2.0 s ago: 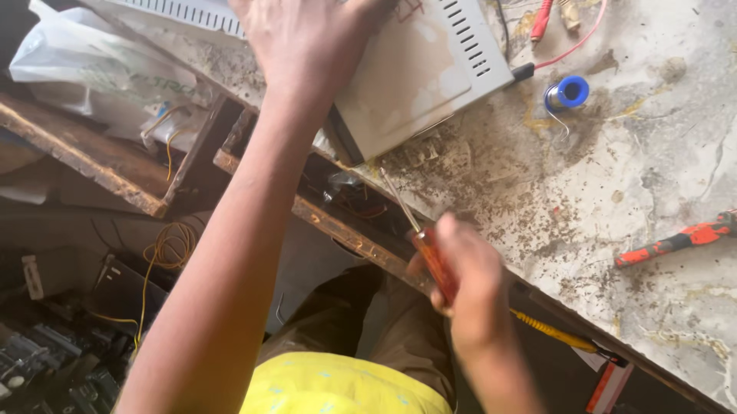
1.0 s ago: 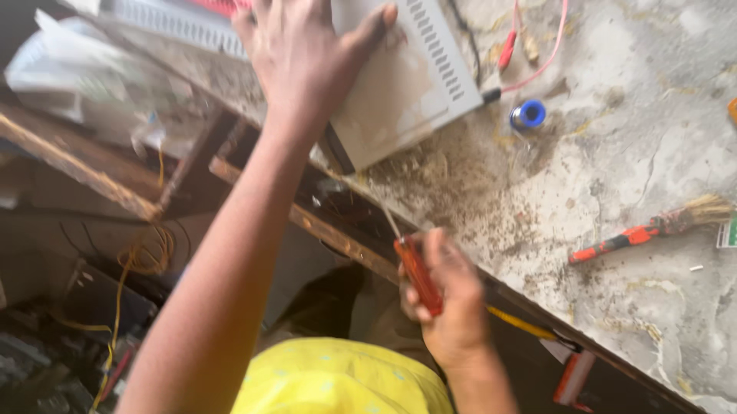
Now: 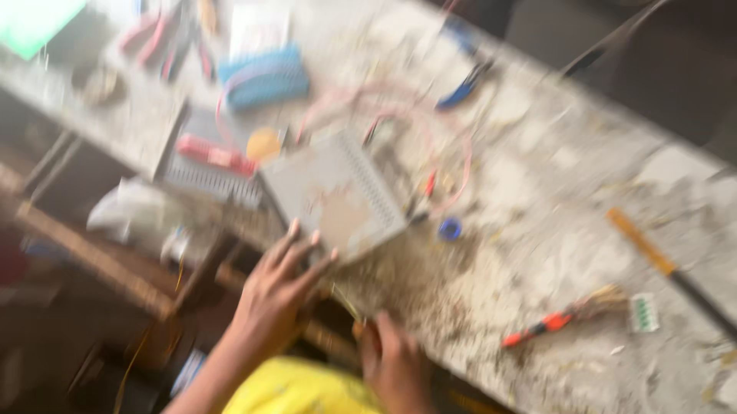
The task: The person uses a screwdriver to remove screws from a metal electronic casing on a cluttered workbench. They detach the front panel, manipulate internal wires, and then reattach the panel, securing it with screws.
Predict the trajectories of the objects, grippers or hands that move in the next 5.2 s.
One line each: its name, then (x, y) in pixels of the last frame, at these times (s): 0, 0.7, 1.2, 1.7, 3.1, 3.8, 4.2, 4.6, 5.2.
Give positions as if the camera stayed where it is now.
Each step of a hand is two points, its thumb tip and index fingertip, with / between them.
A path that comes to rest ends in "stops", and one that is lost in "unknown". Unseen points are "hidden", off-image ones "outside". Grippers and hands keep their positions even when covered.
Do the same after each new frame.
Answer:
red-handled screwdriver: (357, 322) (375, 333) (379, 332) (383, 331) (513, 374) (427, 308) (427, 306) (459, 329) (578, 413)
grey metal electronic casing with wires: (334, 198) (343, 201) (338, 198) (340, 199) (338, 199) (366, 227) (363, 326) (332, 340) (350, 283)
left hand: (316, 297)/(336, 258) (333, 297)/(344, 282) (327, 284)/(342, 252) (324, 285)/(343, 271) (307, 175)/(272, 150) (322, 193)/(322, 170) outside/(400, 409) (317, 373)/(360, 281) (362, 318)/(411, 276)
right hand: (360, 326)/(369, 327) (382, 335)/(388, 340) (370, 328)/(379, 335) (372, 331)/(387, 331) (482, 362)/(484, 363) (413, 298)/(412, 296) (437, 321)/(415, 310) (432, 285)/(441, 274) (583, 413)/outside

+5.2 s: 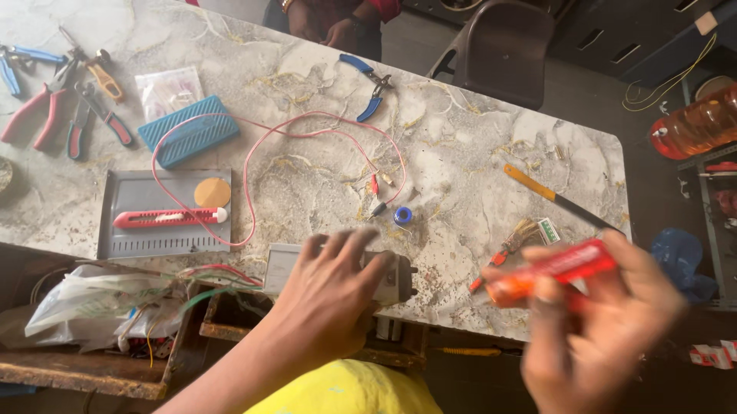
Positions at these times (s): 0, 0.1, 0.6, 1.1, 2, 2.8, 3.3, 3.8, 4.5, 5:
red-handled screwdriver: (536, 281) (504, 253) (468, 227) (465, 233) (457, 222) (423, 249) (441, 251) (432, 246) (419, 244) (412, 244)
grey metal electronic casing with wires: (340, 276) (340, 277) (335, 281) (335, 279) (336, 284) (337, 286) (331, 293) (329, 281) (332, 286) (323, 280)
left hand: (359, 303)/(389, 250) (360, 309)/(390, 253) (364, 311)/(388, 265) (361, 311)/(388, 262) (368, 319)/(389, 269) (362, 330)/(388, 282) (368, 339)/(382, 286) (391, 313)/(395, 274) (365, 291)/(386, 264) (367, 282)/(379, 260)
right hand: (539, 278)/(611, 242) (507, 251)/(573, 217) (461, 233)/(517, 198) (460, 238)/(519, 206) (503, 179)/(457, 205) (457, 199)/(440, 259) (488, 204)/(433, 244) (513, 192)/(435, 236) (495, 180)/(421, 227) (483, 203)/(424, 216)

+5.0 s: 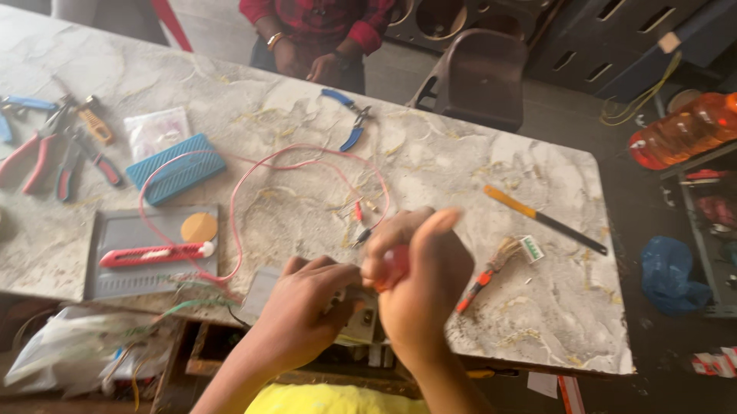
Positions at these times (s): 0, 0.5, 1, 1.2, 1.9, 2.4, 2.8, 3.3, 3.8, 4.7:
red-handled screwdriver: (389, 269) (403, 259) (417, 272) (401, 276) (400, 301) (389, 285) hidden hidden hidden outside
grey metal electronic casing with wires: (311, 308) (313, 305) (311, 311) (312, 312) (303, 308) (302, 305) (328, 306) (306, 301) (358, 278) (410, 207)
left hand: (355, 308)/(365, 285) (356, 298)/(367, 275) (365, 308)/(367, 290) (364, 303)/(370, 281) (342, 270)/(335, 266) (332, 258)/(335, 271) (336, 313)/(342, 298) (285, 297)/(304, 272) (319, 234)/(319, 227) (377, 211)/(365, 211)
right hand: (451, 226)/(400, 241) (434, 240)/(404, 237) (441, 241)/(402, 243) (428, 258)/(405, 241) (364, 285)/(365, 270) (366, 268)/(374, 260) (386, 308)/(390, 308) (397, 320)/(400, 324) (445, 368)/(449, 357) outside

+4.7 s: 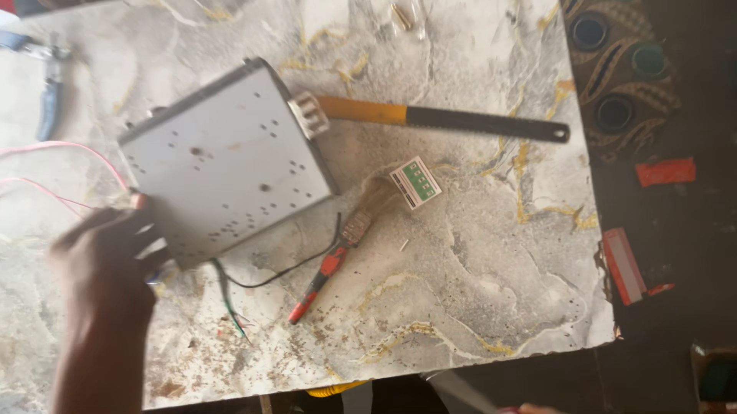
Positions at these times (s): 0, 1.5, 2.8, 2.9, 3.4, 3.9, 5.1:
red-handled screwdriver: (478, 398) (360, 286) (378, 282) (375, 288) (383, 290) (379, 290) (379, 248)
left hand: (134, 210)/(137, 207) (338, 205)/(336, 197) (344, 214)/(343, 204) (343, 217)/(343, 203) (343, 216)/(341, 203) (335, 204)/(339, 204) (341, 198)/(345, 188)
right hand: (497, 401)/(507, 385) (349, 298)/(360, 304) (372, 289)/(385, 279) (370, 299)/(381, 286) (381, 283)/(375, 289) (387, 282)/(381, 292) (377, 263)/(394, 274)

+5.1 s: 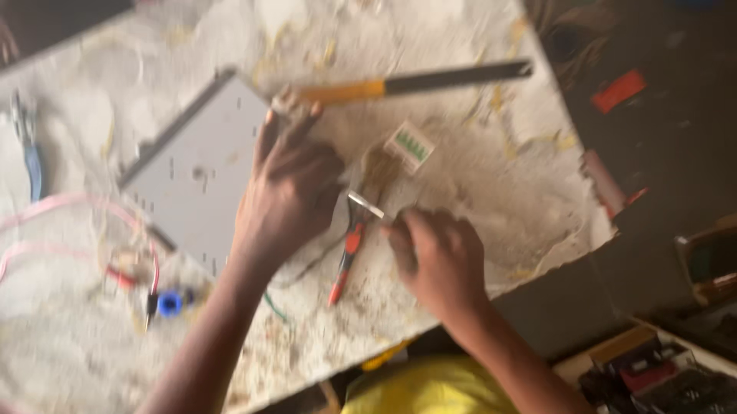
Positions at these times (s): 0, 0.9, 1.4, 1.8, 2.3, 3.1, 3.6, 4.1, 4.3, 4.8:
red-handled screwdriver: (383, 217) (394, 210) (408, 192) (427, 111) (495, 195) (364, 394) outside (456, 319) (362, 134) (354, 161)
grey metal electronic casing with wires: (225, 178) (243, 160) (248, 158) (225, 162) (232, 158) (232, 158) (232, 158) (232, 158) (239, 163) (244, 203)
green and white matchbox: (410, 147) (410, 147) (410, 147) (410, 147) (410, 147) (301, 402) hidden hidden hidden hidden
left hand: (337, 181)/(340, 171) (324, 159)/(339, 163) (323, 153)/(351, 159) (321, 170)/(311, 175) outside outside (169, 389)/(172, 393) (224, 295)/(195, 281) (179, 215)/(174, 227) (84, 243)/(124, 248)
right hand: (385, 231)/(403, 237) (406, 202)/(407, 206) (413, 206)/(429, 188) (415, 134)/(433, 123) (458, 203)/(467, 212) (368, 354)/(367, 363) (378, 403)/(381, 381) (417, 291)/(434, 311) (320, 141)/(335, 131) (322, 169)/(326, 174)

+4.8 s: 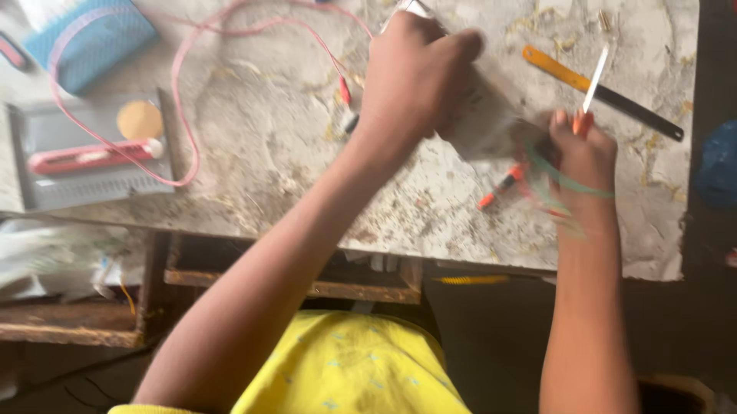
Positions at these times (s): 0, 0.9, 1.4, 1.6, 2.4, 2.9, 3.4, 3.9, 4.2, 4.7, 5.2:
red-handled screwdriver: (585, 115) (505, 235) (500, 234) (537, 292) (513, 387) (492, 326) (501, 333) (508, 338) (523, 343) (505, 315) (517, 329)
grey metal electronic casing with wires: (466, 103) (452, 146) (453, 153) (473, 157) (479, 155) (476, 153) (474, 152) (471, 157) (474, 154) (472, 151) (476, 148)
left hand: (464, 38)/(449, 64) (492, 193)/(459, 198) (453, 252)/(494, 219) (482, 243)/(484, 233) (496, 237)/(502, 229) (497, 240)/(501, 232) (482, 240)/(501, 231) (485, 251)/(489, 243) (490, 249)/(494, 239) (487, 247)/(502, 233) (490, 255)/(508, 239)
right hand: (552, 109)/(548, 115) (479, 236)/(477, 216) (483, 231)/(487, 222) (516, 276)/(509, 267) (507, 380)/(530, 356) (484, 327)/(496, 307) (521, 324)/(482, 313) (529, 327)/(491, 336) (510, 346)/(524, 350) (530, 320)/(507, 335) (542, 325)/(504, 344)

